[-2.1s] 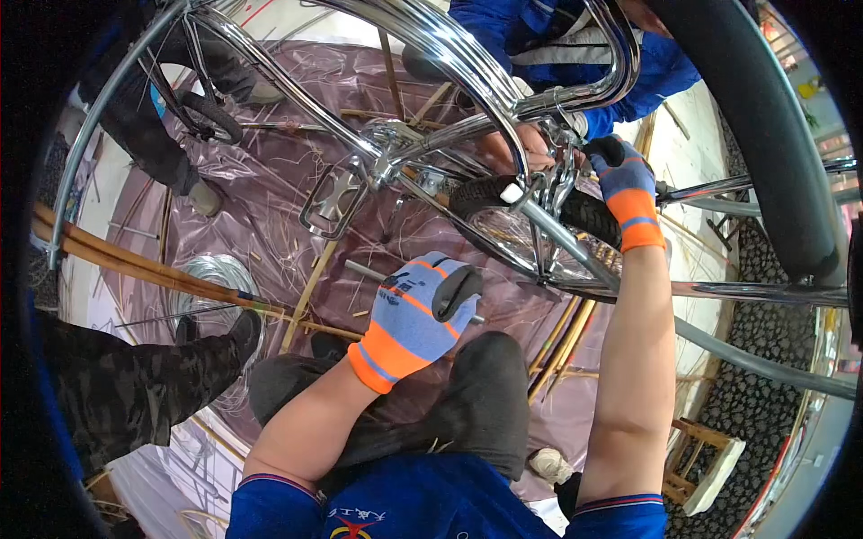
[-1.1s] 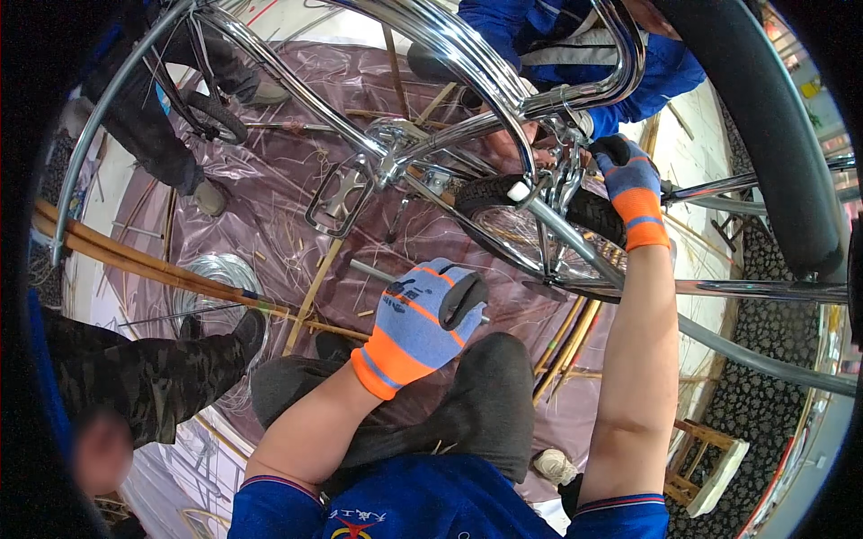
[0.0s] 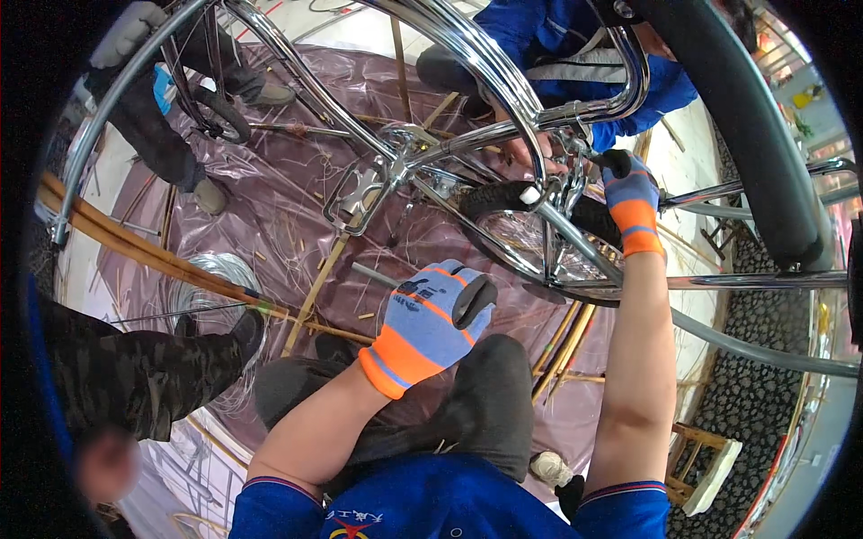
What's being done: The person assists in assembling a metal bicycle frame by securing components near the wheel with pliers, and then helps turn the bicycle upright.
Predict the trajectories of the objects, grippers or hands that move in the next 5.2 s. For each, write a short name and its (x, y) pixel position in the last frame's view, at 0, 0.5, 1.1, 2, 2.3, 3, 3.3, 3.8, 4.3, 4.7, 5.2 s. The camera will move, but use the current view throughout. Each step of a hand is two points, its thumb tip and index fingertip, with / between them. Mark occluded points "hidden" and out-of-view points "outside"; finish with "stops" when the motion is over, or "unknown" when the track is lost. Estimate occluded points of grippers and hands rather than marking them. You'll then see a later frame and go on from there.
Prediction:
left hand: (479, 304)/(482, 285) (484, 307)/(487, 288) (476, 308)/(484, 287) (470, 301)/(477, 279) (465, 293)/(470, 273) (465, 292)/(470, 272) (478, 301)/(482, 277) (484, 307)/(486, 277) (483, 310)/(484, 280) (475, 312)/(480, 284) (475, 311)/(478, 285)
right hand: (608, 168)/(612, 155) (606, 171)/(616, 153) (617, 171)/(620, 155) (586, 211)/(602, 194) (578, 212)/(596, 193) (575, 213)/(593, 193) (579, 215)/(597, 197) (586, 213)/(595, 201) (579, 216)/(592, 202) stops

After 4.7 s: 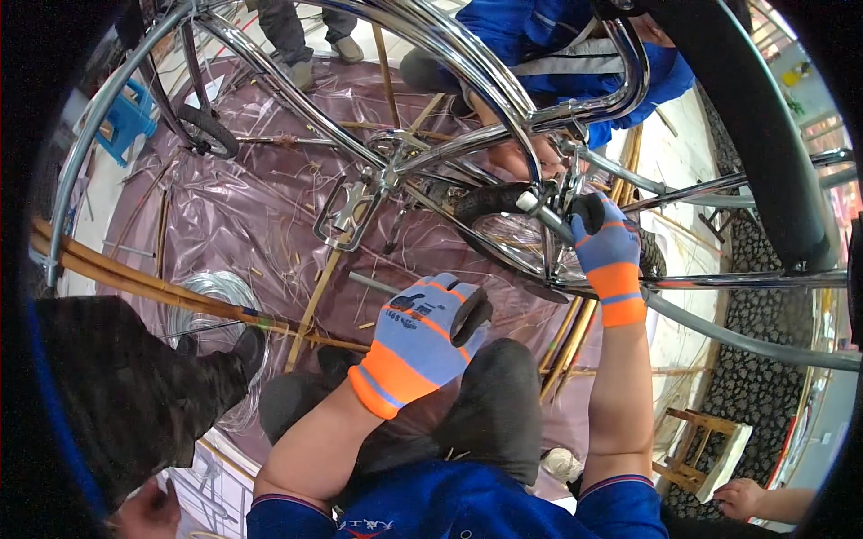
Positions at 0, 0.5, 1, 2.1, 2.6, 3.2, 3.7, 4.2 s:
left hand: (474, 325)/(477, 296) (474, 324)/(476, 297) (473, 324)/(478, 300) (472, 309)/(480, 290) (476, 315)/(481, 290) (472, 315)/(472, 283) (457, 303)/(460, 272) (462, 294)/(460, 263)

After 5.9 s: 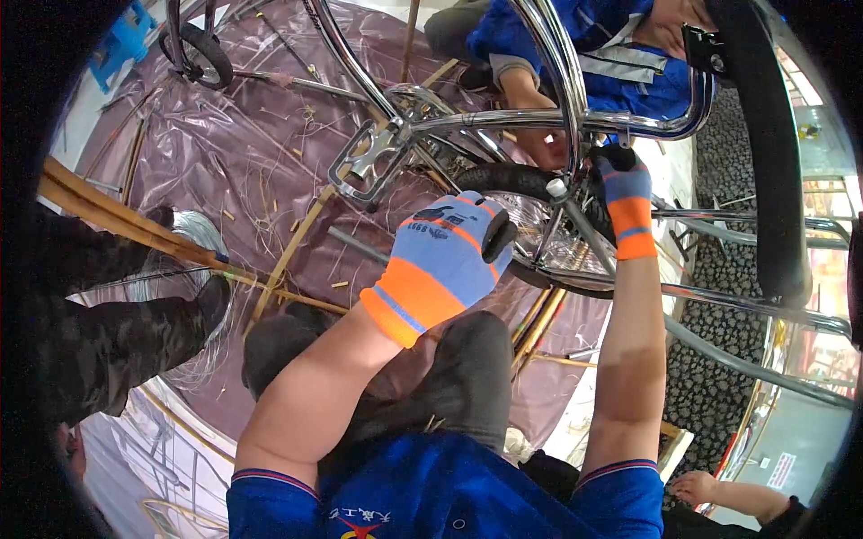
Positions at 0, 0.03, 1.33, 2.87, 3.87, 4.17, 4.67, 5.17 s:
left hand: (501, 243)/(499, 220) (500, 242)/(498, 219) (527, 192)/(523, 177) (551, 159)/(559, 150) (552, 164)/(562, 161) (558, 160)/(566, 154) (580, 164)/(552, 156) (574, 158)/(557, 146)
right hand: (592, 155)/(599, 145) (592, 156)/(599, 145) (588, 156)/(604, 138) (590, 166)/(603, 148) (604, 174)/(604, 154) (603, 177)/(597, 158) (607, 182)/(610, 163) (663, 172)/(638, 145)

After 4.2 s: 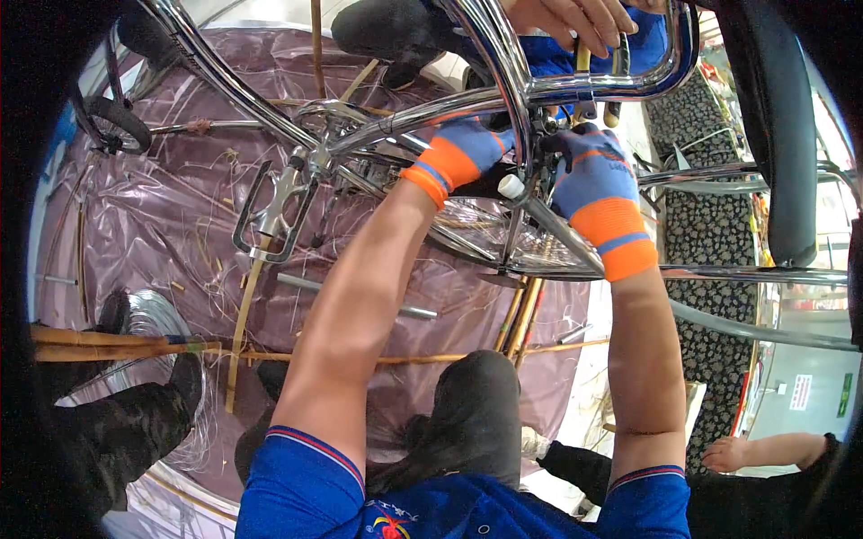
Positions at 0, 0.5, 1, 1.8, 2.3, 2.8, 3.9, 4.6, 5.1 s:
yellow-handled pliers: (600, 67) (600, 67) (600, 67) (664, 234) (642, 181) (645, 175) (622, 174) (609, 175) (677, 206)
left hand: (509, 145)/(517, 136) (536, 145)/(501, 140) (528, 139)/(505, 128) (500, 153)/(492, 140) (506, 126)/(505, 137) (494, 126)/(486, 125) (468, 126)/(479, 129) (491, 136)/(481, 136) (496, 141)/(478, 139)
right hand: (567, 156)/(556, 134) (572, 159)/(571, 137) (640, 137)/(602, 110) (649, 259)/(617, 251) (612, 210)/(608, 197) (612, 206)/(601, 196) (590, 213)/(592, 196) (581, 216)/(587, 196) (636, 268)/(644, 244)

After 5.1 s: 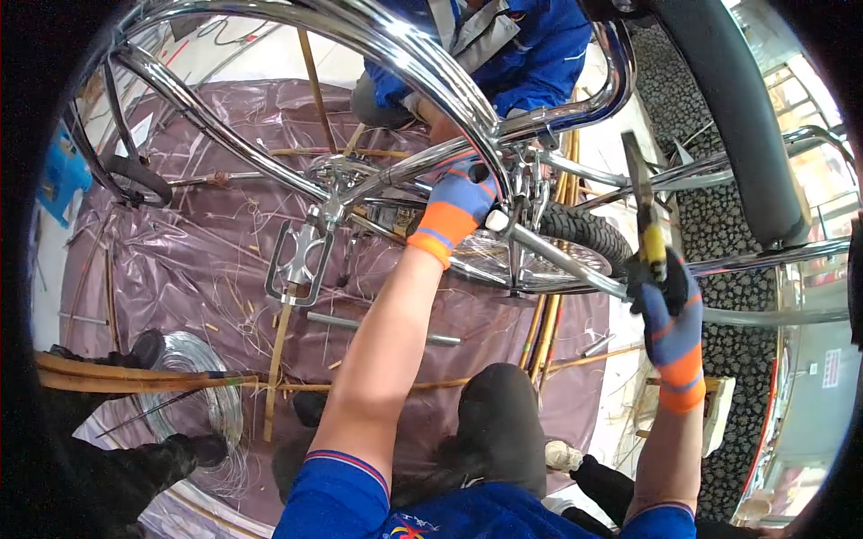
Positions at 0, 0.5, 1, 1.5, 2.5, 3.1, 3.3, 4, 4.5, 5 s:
yellow-handled pliers: (647, 221) (566, 215) (564, 225) (562, 225) (563, 212) (566, 213) (567, 212) (580, 218) (582, 230) (567, 227)
left hand: (497, 176)/(482, 175) (508, 170)/(500, 177) (511, 176)/(508, 182) (502, 192)/(498, 186) (507, 194)/(512, 179) (503, 192)/(503, 180) (508, 195)/(510, 177) (491, 185)/(491, 166) (508, 201)/(507, 190) (448, 345)/(444, 318)
right hand: (629, 281)/(636, 257) (569, 263)/(596, 236) (562, 273)/(588, 243) (559, 274)/(586, 242) (563, 259)/(589, 233) (567, 257)/(594, 230) (565, 258)/(591, 230) (579, 268)/(593, 246) (587, 282)/(597, 266) (574, 274)/(588, 275)

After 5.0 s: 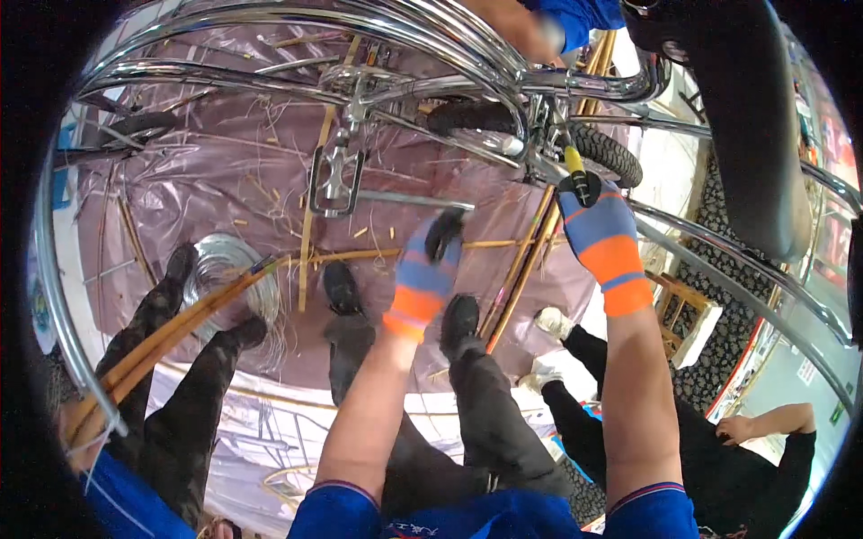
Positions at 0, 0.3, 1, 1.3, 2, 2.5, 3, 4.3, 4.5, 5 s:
left hand: (456, 240)/(452, 216) (410, 384)/(404, 368) (472, 363)/(469, 346) (477, 357)/(475, 341) (484, 359)/(479, 341) (485, 360)/(480, 342) (486, 359)/(481, 341) stops
right hand: (567, 195)/(581, 194) (544, 189)/(562, 192) (583, 180)/(555, 181) (551, 195)/(553, 189) (556, 201)/(557, 198) (560, 202)/(562, 193) (560, 183)/(548, 187) (584, 181)/(557, 190) (574, 194)/(565, 198) (558, 192)/(564, 194)

